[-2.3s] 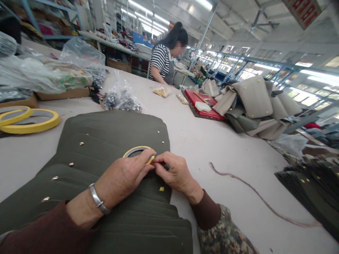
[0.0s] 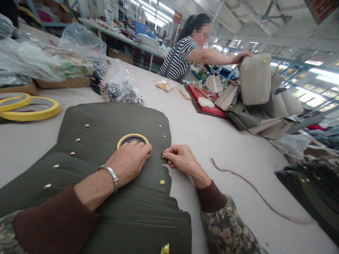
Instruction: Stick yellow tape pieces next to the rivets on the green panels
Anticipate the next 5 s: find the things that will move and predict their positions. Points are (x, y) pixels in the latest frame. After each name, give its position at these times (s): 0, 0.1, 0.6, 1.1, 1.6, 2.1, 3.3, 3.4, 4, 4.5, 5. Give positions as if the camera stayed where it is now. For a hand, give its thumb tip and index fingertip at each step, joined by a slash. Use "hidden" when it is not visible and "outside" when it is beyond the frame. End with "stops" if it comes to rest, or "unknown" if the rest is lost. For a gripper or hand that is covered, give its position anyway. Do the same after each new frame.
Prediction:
yellow tape roll: (133, 145) (133, 145) (132, 145) (142, 144) (143, 148) (140, 146) (135, 146) (134, 146) (140, 147) (140, 144) (143, 143)
small yellow tape piece: hidden hidden hidden hidden hidden hidden (165, 151) (164, 150) hidden hidden (160, 169)
left hand: (149, 154)/(147, 157) (149, 154)/(147, 158) (148, 153)/(148, 156) (152, 153)/(155, 150) (152, 156)/(157, 147) (152, 153)/(152, 158) (150, 156)/(149, 160) (150, 155)/(149, 158) (153, 154)/(159, 140) (153, 151)/(152, 154) (154, 150)/(154, 153)
right hand: (164, 155)/(163, 156) (163, 155)/(162, 157) (165, 157)/(163, 159) (160, 166)/(168, 176) (160, 156)/(155, 157) (161, 155)/(157, 156) (167, 151)/(166, 154) (165, 150)/(164, 153) (159, 155)/(155, 148) (160, 152)/(156, 154) (164, 142)/(163, 144)

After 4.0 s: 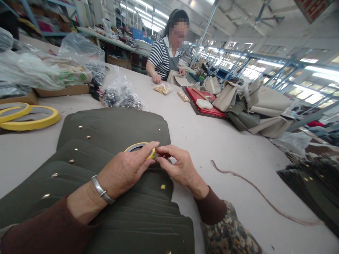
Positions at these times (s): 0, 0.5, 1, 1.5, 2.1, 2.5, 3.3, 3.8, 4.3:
yellow tape roll: (140, 152) (139, 149) (143, 147) (137, 145) (136, 144) (132, 146) (139, 147) (140, 146) (132, 145)
left hand: (153, 159)/(158, 144) (152, 156)/(152, 158) (153, 154)/(153, 158) (150, 155)/(149, 158) (149, 153)/(150, 155) (148, 151)/(148, 155) (150, 153)/(152, 149) (152, 153)/(152, 156) (145, 154)/(146, 157)
right hand: (159, 159)/(155, 152) (160, 156)/(156, 158) (164, 146)/(163, 148) (162, 147)/(160, 149) (164, 147)/(162, 149) (159, 154)/(158, 157) (158, 153)/(153, 155) (161, 146)/(161, 148) (161, 148)/(159, 150)

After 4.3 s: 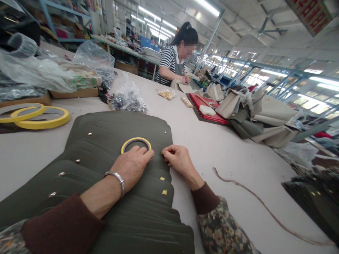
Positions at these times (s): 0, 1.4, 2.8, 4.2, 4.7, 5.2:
yellow tape roll: (136, 148) (140, 151) (136, 148) (123, 163) (124, 180) (120, 181)
stack of dark green riveted panels: (119, 135) (119, 135) (119, 135) (119, 135) (119, 135) (119, 146)
small yellow tape piece: (162, 153) (160, 169) (160, 169) hidden hidden hidden
small yellow tape piece: hidden hidden (164, 160) hidden hidden (162, 225)
left hand: (148, 158)/(148, 161) (153, 159)/(159, 146) (149, 157)/(149, 160) (138, 174)/(141, 179) (136, 193)/(142, 197) (128, 196)/(145, 189)
right hand: (164, 152)/(162, 155) (162, 156)/(157, 151) (168, 159)/(164, 161) (166, 182)/(165, 185) (167, 187)/(165, 188) (143, 116)/(146, 112)

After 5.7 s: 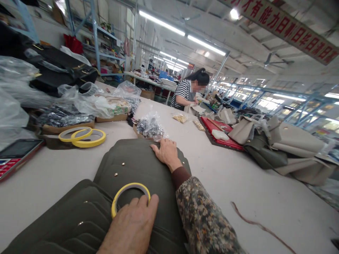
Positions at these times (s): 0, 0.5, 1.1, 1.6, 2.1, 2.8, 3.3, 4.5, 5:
yellow tape roll: (131, 202) (134, 196) (141, 197) (174, 196) (170, 197) (169, 192) (163, 188) (176, 195) (175, 194)
stack of dark green riveted panels: (140, 171) (137, 178) (145, 180) stops
small yellow tape piece: hidden hidden hidden hidden hidden (200, 208) (191, 210) (200, 238) (200, 238)
left hand: (137, 213)/(154, 205) (143, 211)/(152, 208) (158, 207)/(156, 214) (186, 212)/(192, 199) (181, 211)/(185, 207) (183, 206)/(182, 211) (174, 203)/(178, 206) (186, 210)/(196, 195) (186, 209)/(187, 217)
right hand: (151, 146)/(159, 143) (148, 158)/(153, 153) (202, 192)/(194, 186) (202, 205)/(196, 201) (194, 214)/(189, 217) (195, 205)/(196, 209) (192, 210)/(190, 217) (195, 211)/(190, 207) (195, 208)/(192, 211)

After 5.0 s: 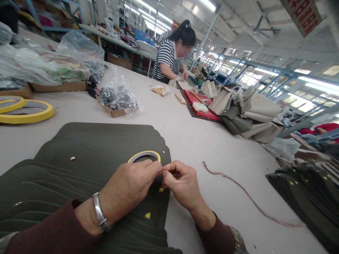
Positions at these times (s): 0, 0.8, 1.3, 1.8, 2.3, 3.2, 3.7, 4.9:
yellow tape roll: (144, 162) (138, 159) (135, 162) (140, 158) (144, 162) (130, 155) (130, 154) (138, 156)
left hand: (154, 173)/(156, 179) (149, 173)/(150, 177) (151, 174)/(150, 180) (151, 169)/(158, 160) (152, 173)/(156, 170) (145, 165)/(146, 167) (144, 163)/(147, 163) (147, 168)/(151, 171)
right hand: (164, 170)/(162, 173) (168, 177)/(165, 182) (167, 177)/(166, 180) (168, 173)/(165, 179) (164, 172)/(158, 175) (166, 165)/(165, 168) (169, 163)/(169, 159) (166, 162)/(164, 160)

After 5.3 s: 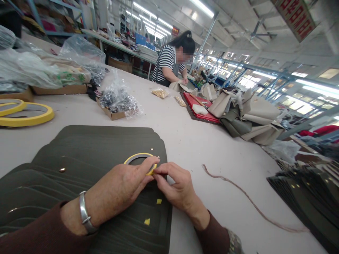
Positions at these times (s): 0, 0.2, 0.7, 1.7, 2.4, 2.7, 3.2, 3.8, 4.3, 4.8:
yellow tape roll: (140, 164) (140, 163) (136, 163) (135, 166) (137, 164) (140, 165) (135, 159) (133, 157) (125, 150) (126, 153)
small yellow tape piece: hidden hidden (164, 171) (159, 184) hidden hidden hidden hidden hidden hidden
left hand: (148, 176)/(158, 163) (150, 174)/(154, 170) (150, 176)/(150, 181) (148, 182)/(148, 186) (148, 172)/(158, 159) (150, 176)/(158, 165) (147, 165)/(146, 172) (147, 168)/(147, 172) (143, 159)/(143, 162) (144, 160)/(142, 165)
right hand: (158, 175)/(152, 175) (161, 175)/(153, 179) (164, 169)/(165, 172) (164, 183)/(162, 186) (158, 181)/(156, 183) (158, 175)/(150, 176) (155, 167)/(152, 170) (161, 163)/(160, 166) (164, 161)/(162, 161) (157, 180)/(158, 186)

